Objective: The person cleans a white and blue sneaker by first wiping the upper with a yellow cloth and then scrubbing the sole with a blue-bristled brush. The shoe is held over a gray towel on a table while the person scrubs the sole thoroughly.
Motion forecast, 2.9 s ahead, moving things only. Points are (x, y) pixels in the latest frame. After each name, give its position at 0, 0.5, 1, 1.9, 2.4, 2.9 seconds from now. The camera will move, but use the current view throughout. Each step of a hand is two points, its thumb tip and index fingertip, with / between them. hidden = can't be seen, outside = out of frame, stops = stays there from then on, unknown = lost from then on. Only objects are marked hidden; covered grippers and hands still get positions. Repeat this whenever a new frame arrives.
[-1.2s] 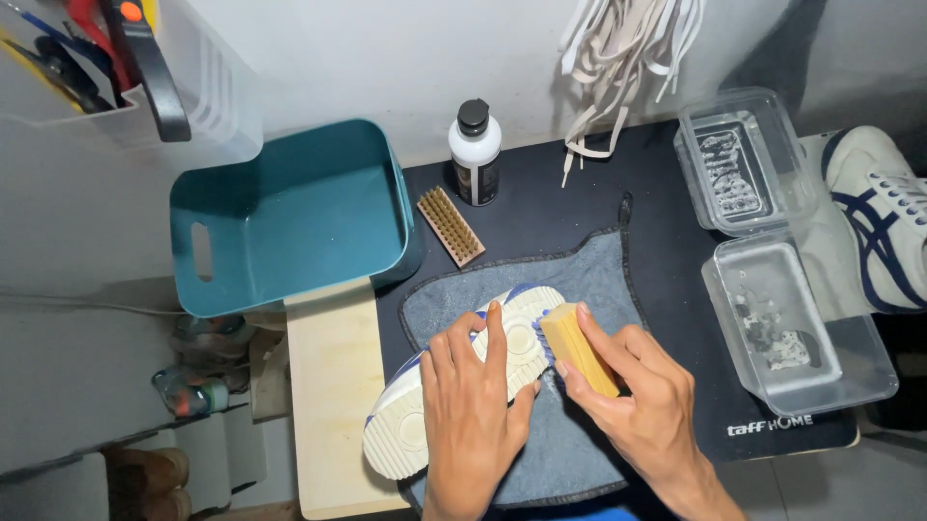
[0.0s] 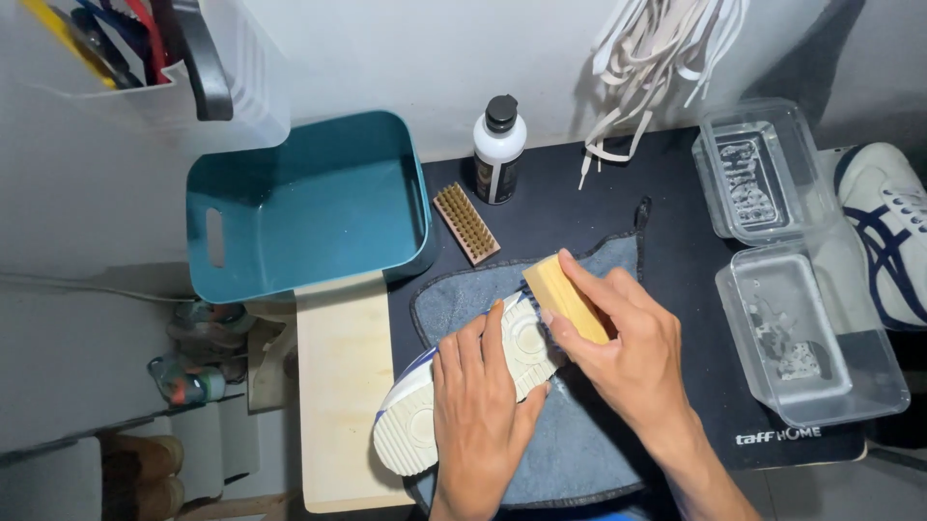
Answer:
wooden brush with blue bristles: (563, 301) (593, 308) (556, 347) (569, 379) (584, 337) (573, 297)
left hand: (549, 383)/(500, 305) (544, 399)/(502, 321) (515, 409)/(483, 338) stops
right hand: (556, 318)/(568, 256) (588, 316)/(601, 256) (550, 361)/(554, 307) (564, 395)/(561, 333) (580, 348)/(591, 287) (570, 307)/(581, 250)

